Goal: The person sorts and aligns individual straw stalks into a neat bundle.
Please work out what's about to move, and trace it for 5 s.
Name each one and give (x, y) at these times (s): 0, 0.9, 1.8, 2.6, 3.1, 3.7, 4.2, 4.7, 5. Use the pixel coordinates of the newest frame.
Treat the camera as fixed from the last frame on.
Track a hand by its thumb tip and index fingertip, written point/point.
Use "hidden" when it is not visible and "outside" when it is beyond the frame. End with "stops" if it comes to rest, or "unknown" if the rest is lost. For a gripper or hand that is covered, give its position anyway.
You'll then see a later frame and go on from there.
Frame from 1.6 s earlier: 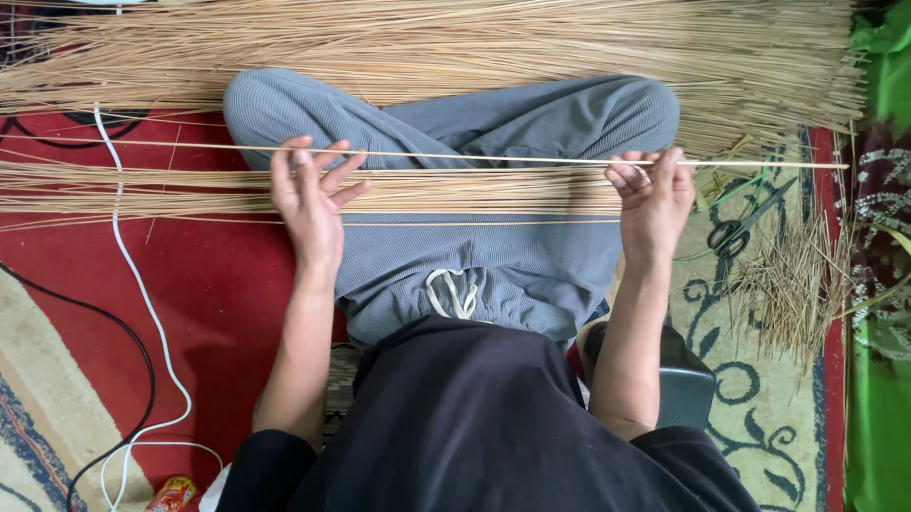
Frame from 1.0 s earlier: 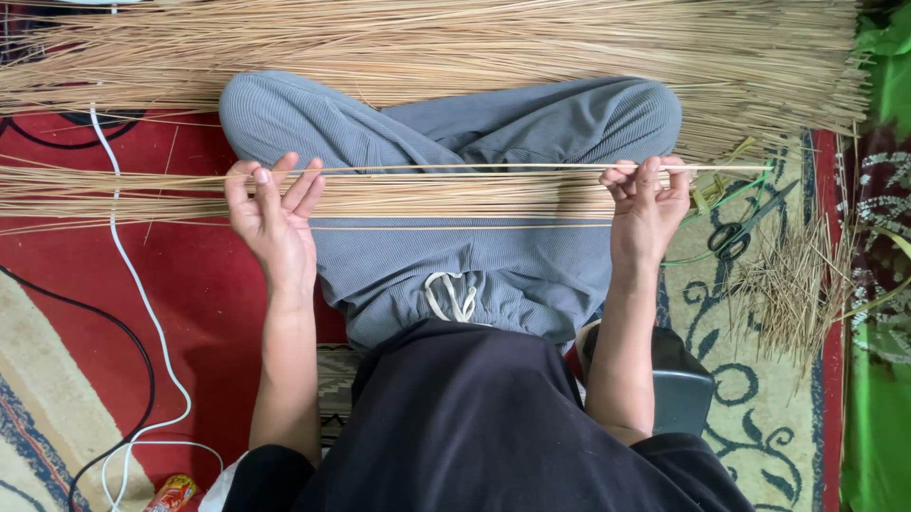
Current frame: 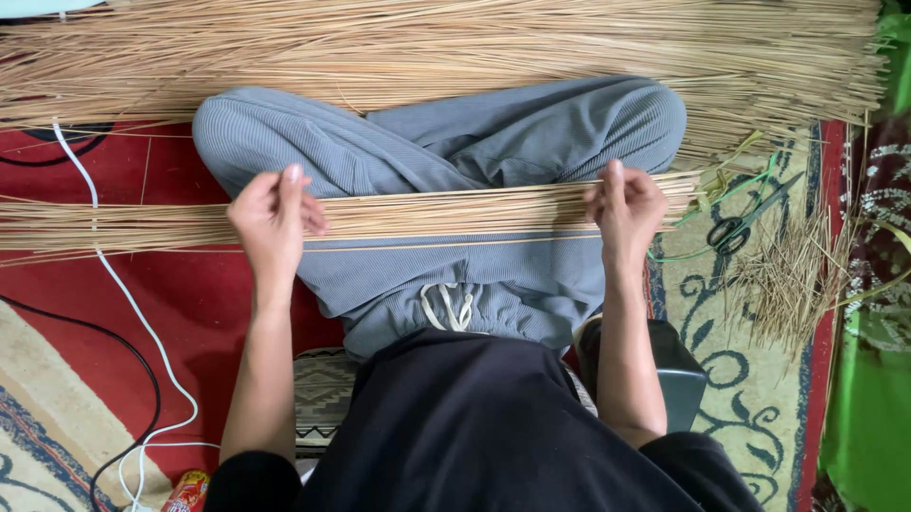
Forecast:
straw stalk: hidden hidden (410, 184) (230, 254) (218, 226) (217, 265) (199, 244) (174, 274) (172, 260)
left hand: (297, 170)/(311, 185) (419, 89)/(419, 92) (412, 181)/(396, 175) (408, 218)/(417, 203) (368, 219)/(390, 208) (439, 230)/(451, 217) (430, 229)/(450, 221) (468, 241)/(471, 226) (467, 238)/(476, 226)
right hand: (614, 161)/(602, 175) (503, 89)/(504, 85) (551, 170)/(578, 185) (561, 201)/(560, 188) (620, 211)/(594, 206) (598, 214)/(592, 203) (603, 218)/(574, 214) (577, 224)/(553, 217) (576, 221)/(550, 218)

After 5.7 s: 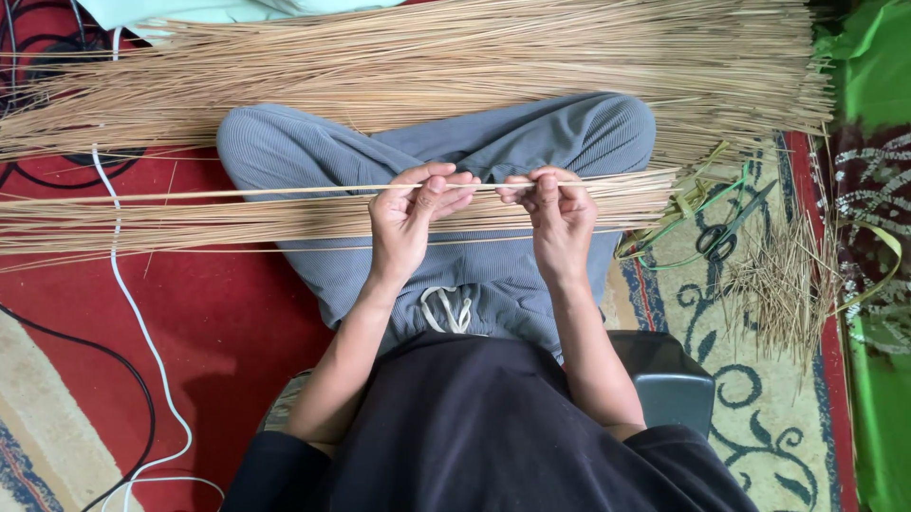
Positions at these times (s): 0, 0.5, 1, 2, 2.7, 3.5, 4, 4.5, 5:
straw stalk: (221, 193) (291, 176) (337, 180) (404, 182) (408, 182) (426, 171) (439, 178) (480, 180) (495, 177)
left hand: (434, 180)/(449, 166) (367, 168)/(381, 154) (379, 174)/(392, 159) (403, 172)/(420, 168) (387, 177)/(412, 167) (390, 175)/(410, 156) (390, 178)/(405, 154) (371, 173)/(404, 165) (363, 168)/(407, 169)
right hand: (552, 178)/(535, 176) (584, 170)/(566, 153) (569, 170)/(566, 157) (536, 177)/(524, 175) (502, 185)/(516, 166) (472, 227)/(496, 167) (556, 175)/(551, 149) (547, 170)/(536, 166) (544, 171)/(526, 172)

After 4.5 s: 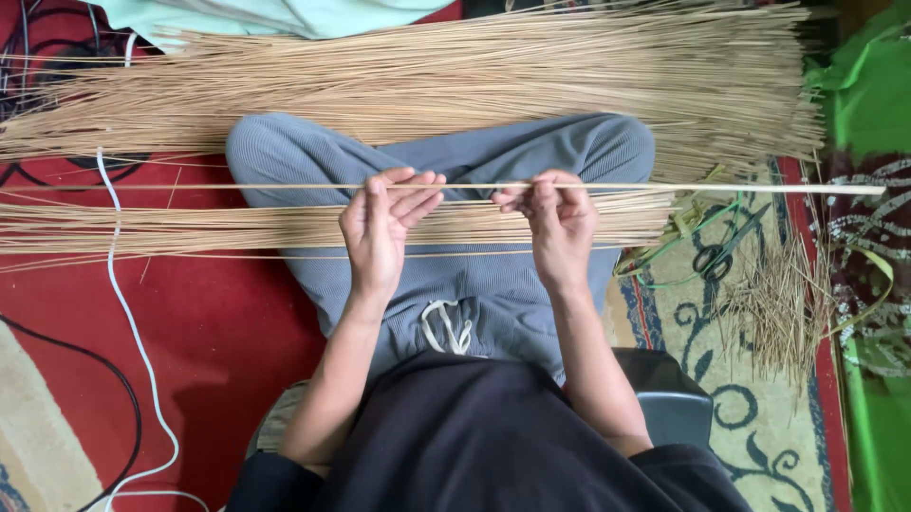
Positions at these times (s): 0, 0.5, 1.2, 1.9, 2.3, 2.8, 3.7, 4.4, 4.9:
straw stalk: (484, 185) (499, 182) (545, 182) (550, 177) (457, 163) (378, 162) (310, 163) (301, 178) (323, 175)
left hand: (378, 175)/(411, 168) (370, 170)/(413, 172) (295, 163)/(339, 175) (226, 155)/(275, 166) (244, 159)/(270, 145) (258, 168)/(283, 154) (239, 166)/(269, 147) (327, 173)/(339, 161) (274, 175)/(287, 160)
right hand: (550, 177)/(540, 173) (547, 178)/(530, 178) (586, 172)/(565, 177) (585, 169)/(564, 175) (616, 162)/(598, 162) (660, 156)/(647, 145) (636, 162)/(639, 160) (639, 168)/(632, 155) (673, 164)/(677, 134)

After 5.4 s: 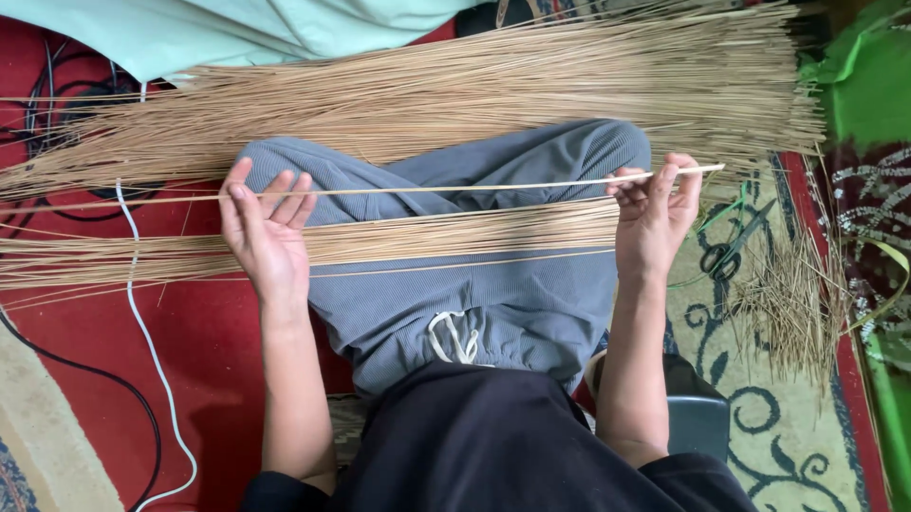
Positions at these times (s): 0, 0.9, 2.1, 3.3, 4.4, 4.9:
straw stalk: (335, 192) (349, 208) (316, 221) hidden hidden hidden
straw stalk: hidden hidden hidden hidden (390, 109) (366, 102)
left hand: (234, 193)/(242, 166) (209, 217)/(237, 195) (203, 214)/(234, 214) (431, 122)/(432, 122) (412, 110)/(422, 112) (365, 103)/(374, 95)
right hand: (679, 172)/(680, 155) (712, 182)/(685, 182) (660, 189)/(653, 192) (494, 124)/(492, 122) (520, 133)/(521, 116) (533, 124)/(547, 106)

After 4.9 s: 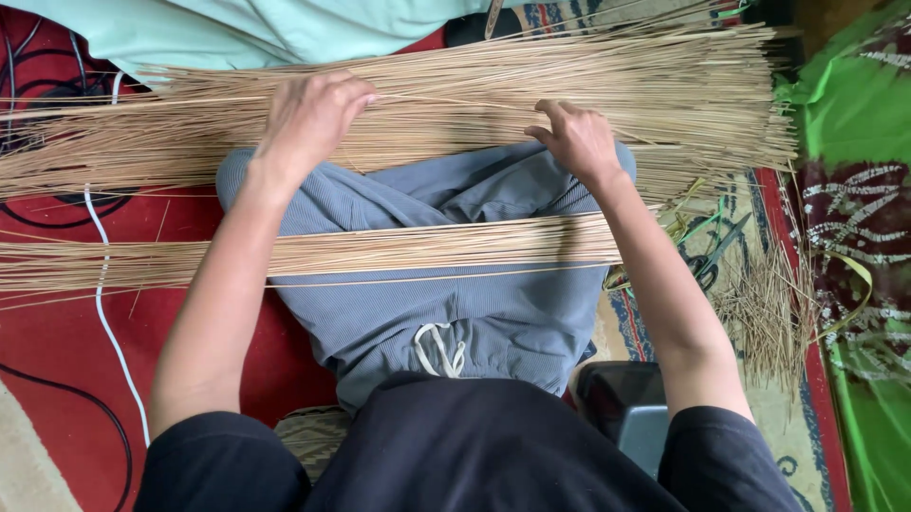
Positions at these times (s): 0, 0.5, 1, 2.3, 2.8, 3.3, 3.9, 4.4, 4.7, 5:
straw stalk: (363, 97) (331, 112) (326, 115) (277, 191) (250, 171) (243, 179) (304, 175) (348, 184) (364, 180) (375, 182)
left hand: (362, 97)/(371, 89) (270, 125)/(279, 113) (155, 129)/(146, 130) (370, 166)/(389, 152) (404, 173)/(431, 171) (402, 170)/(427, 175) (343, 164)/(382, 174) (370, 168)/(416, 180) (354, 168)/(394, 185) (369, 168)/(411, 175)
right hand: (530, 124)/(545, 107) (587, 105)/(582, 109) (663, 109)/(645, 107) (618, 161)/(624, 150) (617, 167)/(588, 171) (598, 167)/(571, 169) (605, 164)/(581, 168) (563, 178)/(532, 180) (581, 174)/(553, 181) (562, 183)/(532, 182)

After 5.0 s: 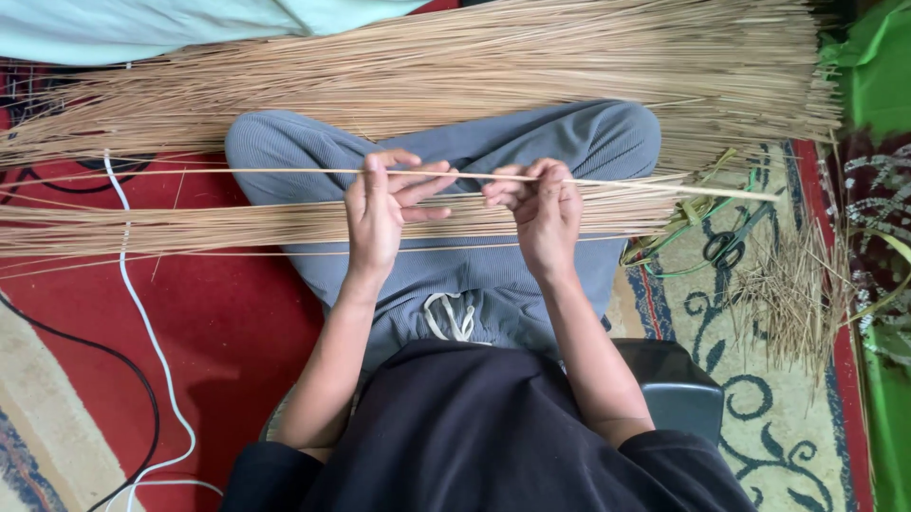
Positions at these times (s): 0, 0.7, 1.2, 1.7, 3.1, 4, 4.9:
straw stalk: (370, 172) (448, 174) (480, 180) (509, 181) (378, 166) (268, 195) (234, 193)
left hand: (363, 158)/(407, 164) (346, 161)/(387, 173) (346, 170)/(387, 180) (347, 168)/(385, 182) (164, 173)/(205, 172) (258, 186)/(286, 177) (355, 182)/(382, 177)
right hand: (562, 169)/(532, 168) (564, 166)/(536, 166) (552, 164)/(523, 169) (534, 169)/(509, 176) (709, 172)/(685, 170) (599, 180)/(577, 184) (594, 181)/(563, 182)

